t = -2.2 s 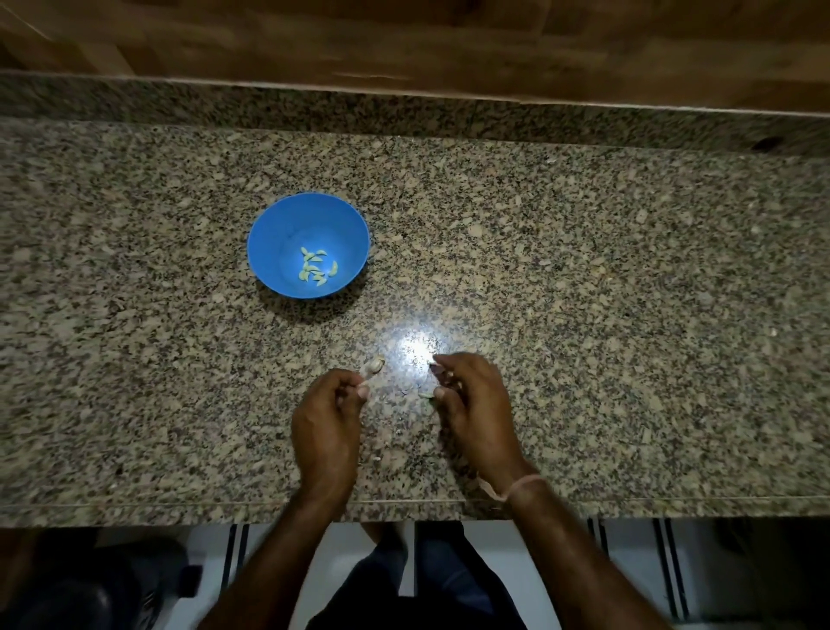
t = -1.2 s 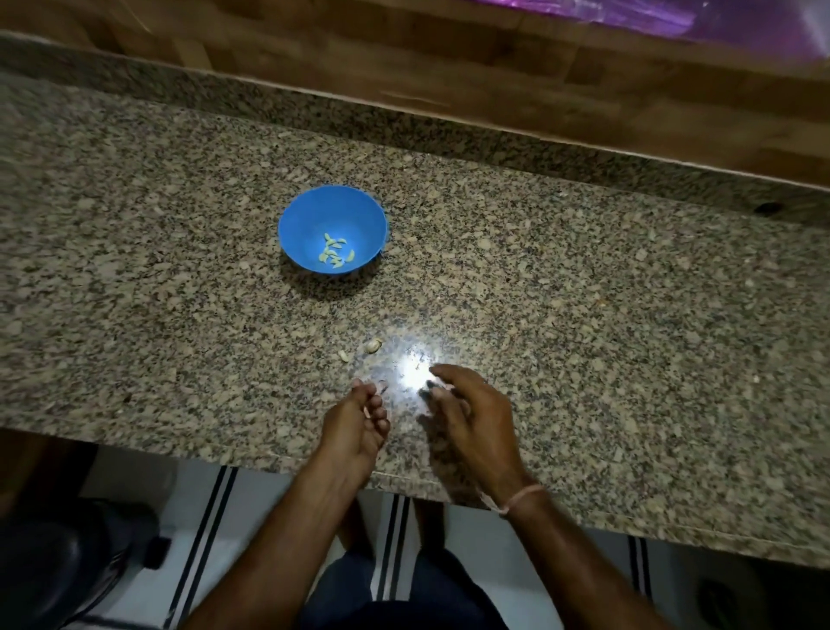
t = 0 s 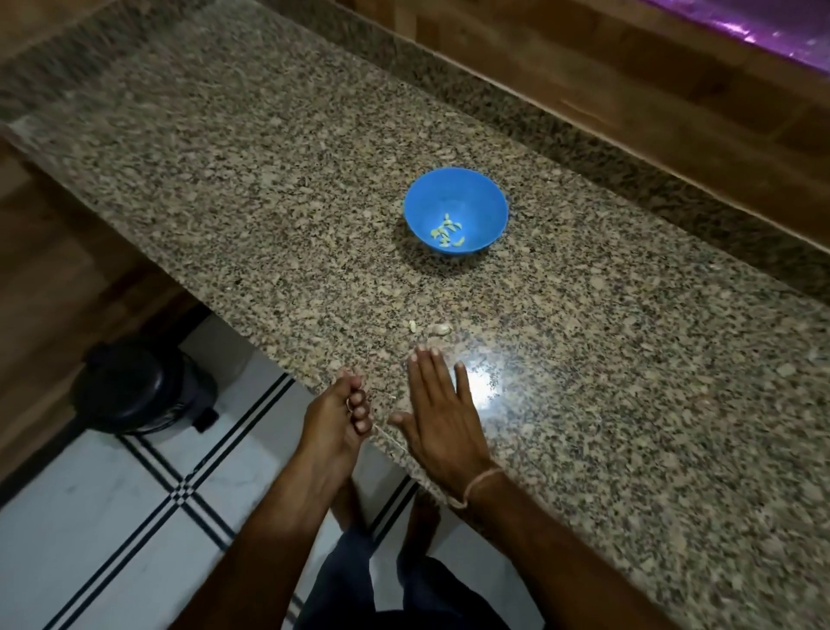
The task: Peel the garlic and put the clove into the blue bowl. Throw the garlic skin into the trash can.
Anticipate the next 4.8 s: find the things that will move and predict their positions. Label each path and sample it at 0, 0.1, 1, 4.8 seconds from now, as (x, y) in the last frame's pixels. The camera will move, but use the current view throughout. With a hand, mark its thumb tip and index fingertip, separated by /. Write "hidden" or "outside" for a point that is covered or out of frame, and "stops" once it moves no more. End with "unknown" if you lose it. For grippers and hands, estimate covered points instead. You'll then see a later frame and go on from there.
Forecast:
papery garlic skin: (353, 381) (352, 383) (328, 389) hidden
left hand: (352, 377)/(358, 386) (351, 377)/(357, 386) (324, 379)/(330, 391) (269, 341)/(276, 315)
right hand: (394, 406)/(417, 357) (386, 407)/(404, 355) (393, 388)/(383, 381) (307, 347)/(310, 332)

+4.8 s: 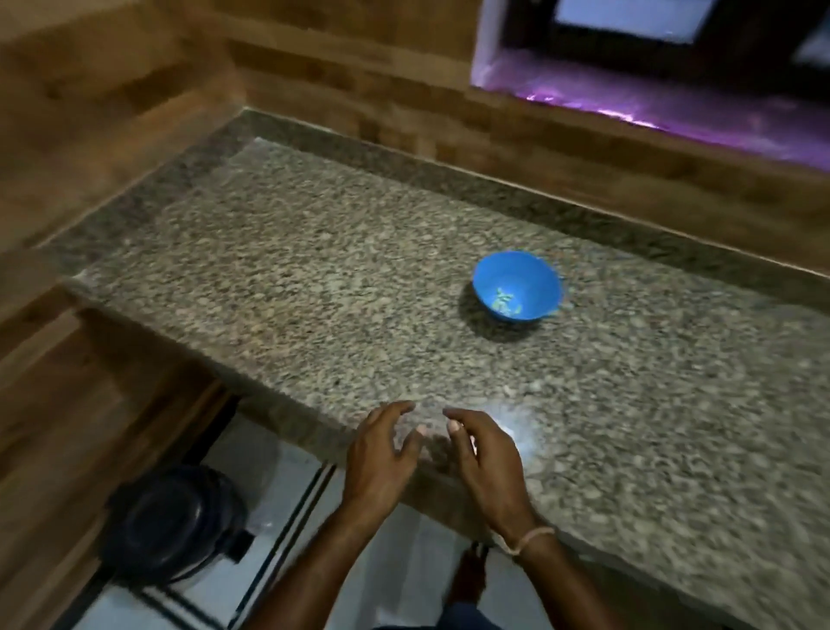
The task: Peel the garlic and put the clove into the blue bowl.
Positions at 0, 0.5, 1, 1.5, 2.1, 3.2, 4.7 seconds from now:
garlic chunk: (534, 386) (534, 386) (534, 386) (534, 386) (550, 381) (568, 388) (559, 386)
small garlic clove: (508, 388) (509, 368) (509, 346) hidden hidden hidden hidden
left hand: (419, 427)/(414, 402) (506, 398)/(516, 383) (502, 344)/(514, 348) (527, 310)/(531, 300) (552, 383)/(554, 376) (567, 393)/(570, 392) (545, 415)/(541, 398)
right hand: (451, 425)/(442, 412) (554, 395)/(553, 368) (553, 401)/(550, 364) (548, 395)/(552, 360) (563, 387)/(562, 376) (580, 391)/(573, 392) (573, 420)/(571, 424)

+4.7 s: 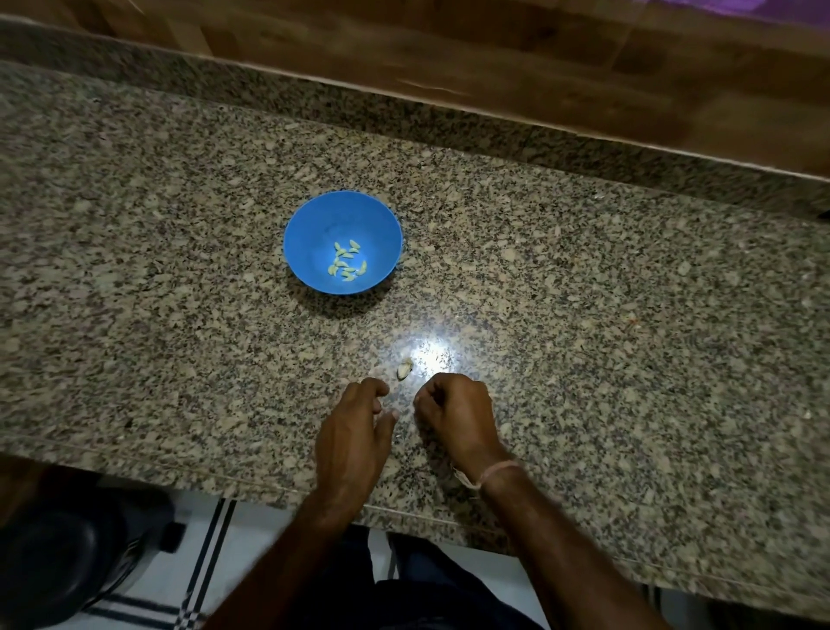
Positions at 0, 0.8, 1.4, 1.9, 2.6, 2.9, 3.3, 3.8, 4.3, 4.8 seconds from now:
small garlic clove: hidden (410, 404) (409, 401) (405, 408) (402, 397) (404, 392) (408, 391) (409, 397) (391, 396) (410, 396)
left hand: (393, 408)/(387, 389) (404, 400)/(415, 415) (401, 394)/(401, 413) (396, 405)/(400, 417) (393, 388)/(395, 406) (397, 384)/(395, 403) (399, 381)/(399, 407) (399, 387)/(406, 399) (389, 387)/(392, 416) (401, 395)/(407, 400)
right hand: (429, 402)/(423, 412) (419, 402)/(415, 406) (410, 398)/(412, 413) (416, 402)/(420, 417) (407, 399)/(408, 415) (411, 403)/(410, 416) (415, 395)/(415, 404) (419, 391)/(420, 410) (414, 396)/(418, 420) (419, 394)/(414, 396)

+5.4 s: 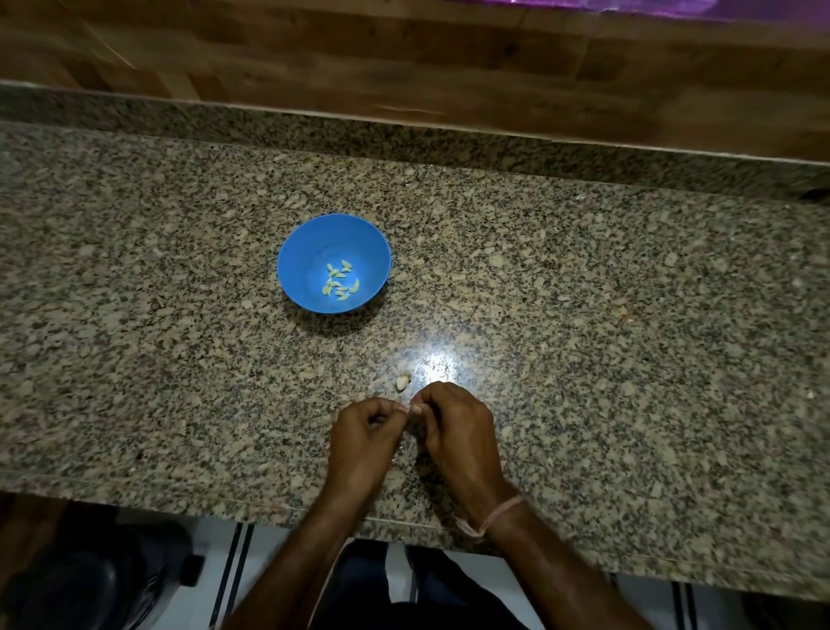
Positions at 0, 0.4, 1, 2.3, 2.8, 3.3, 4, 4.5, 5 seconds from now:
left hand: (405, 406)/(413, 421) (397, 402)/(404, 419) (391, 403)/(398, 423) (395, 402)/(402, 405) (396, 403)/(400, 401) (385, 404)/(392, 407) (340, 399)/(328, 383) (394, 401)/(387, 378) (360, 416)/(375, 419)
right hand: (420, 396)/(416, 409) (413, 402)/(413, 416) (407, 404)/(411, 423) (412, 400)/(412, 425) (404, 406)/(404, 406) (412, 403)/(407, 406) (436, 382)/(433, 363) (439, 450)/(438, 417) (419, 427)/(403, 406)

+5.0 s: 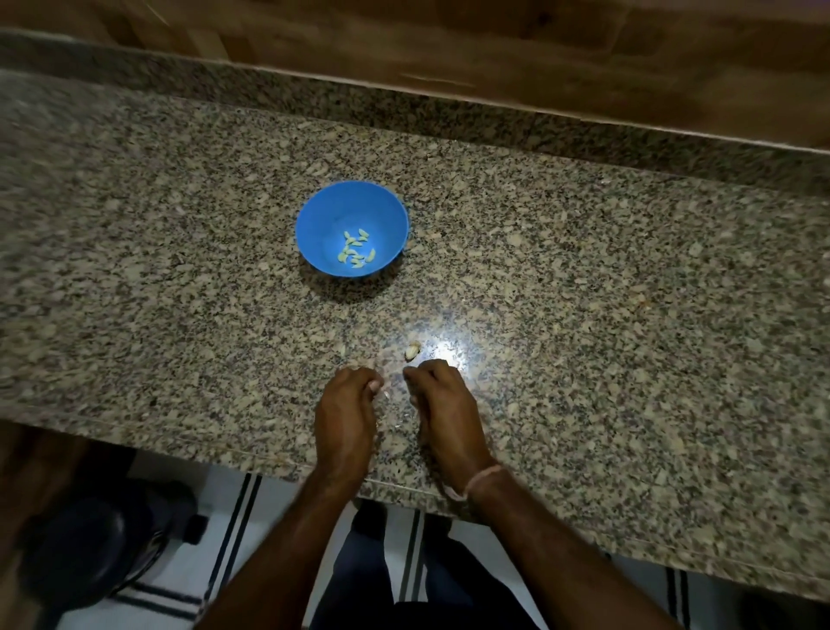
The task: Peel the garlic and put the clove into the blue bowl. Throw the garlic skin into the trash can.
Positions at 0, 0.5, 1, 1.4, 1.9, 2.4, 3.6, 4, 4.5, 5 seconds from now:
papery garlic skin: (375, 387) (386, 392) (362, 398) (127, 504) outside outside hidden hidden hidden hidden
left hand: (367, 381)/(381, 384) (387, 391)/(384, 385) (350, 412)/(363, 407) (119, 502)/(132, 511) outside outside outside (46, 510)/(49, 479) (316, 381)/(309, 358) (328, 333)/(334, 336)
right hand: (424, 397)/(409, 375) (414, 396)/(400, 375) (412, 417)/(397, 412) (175, 470)/(157, 488) outside (11, 597)/outside outside (50, 501)/(76, 475) (357, 371)/(359, 356) (370, 354)/(379, 322)

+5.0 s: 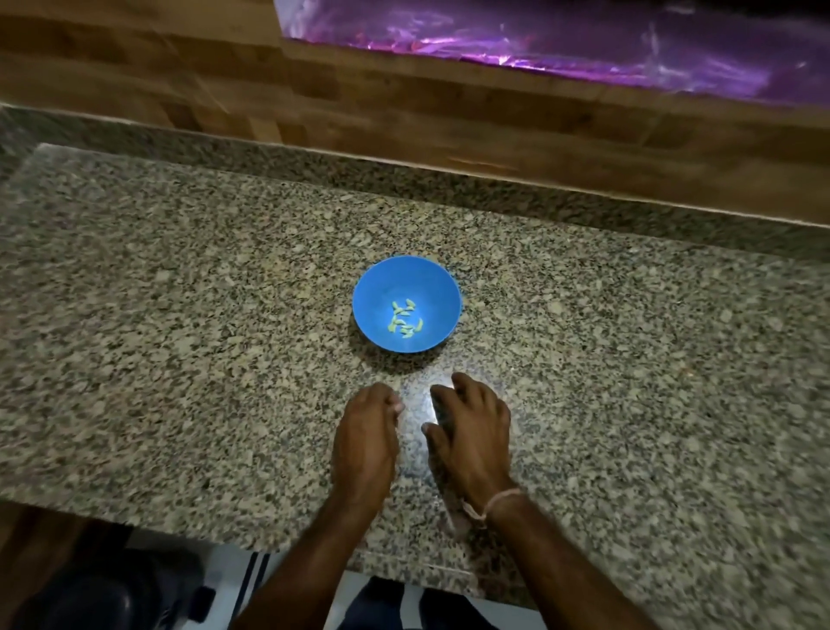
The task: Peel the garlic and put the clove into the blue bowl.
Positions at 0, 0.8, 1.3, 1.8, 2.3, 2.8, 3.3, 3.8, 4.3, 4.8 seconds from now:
garlic chunk: hidden hidden (491, 429) (504, 437) (495, 444) (495, 452) (491, 453) (462, 429) stops
small garlic clove: hidden hidden hidden hidden hidden hidden hidden (502, 446) (488, 458) (491, 475)
left hand: (390, 409)/(398, 413) (466, 425)/(477, 416) (490, 433)/(490, 419) (496, 440)/(497, 430) (491, 442)/(489, 442) (487, 451)/(490, 452) (483, 444)/(482, 449) (462, 423)/(463, 428) (482, 454)/(485, 462) (485, 477)/(489, 472)
right hand: (427, 427)/(434, 394) (489, 431)/(487, 409) (499, 439)/(497, 424) (509, 440)/(506, 436) (501, 452)/(502, 455) (501, 460)/(502, 459) (502, 460)/(496, 464) (507, 449)/(504, 452) (490, 461)/(495, 460) (491, 481)/(492, 476)

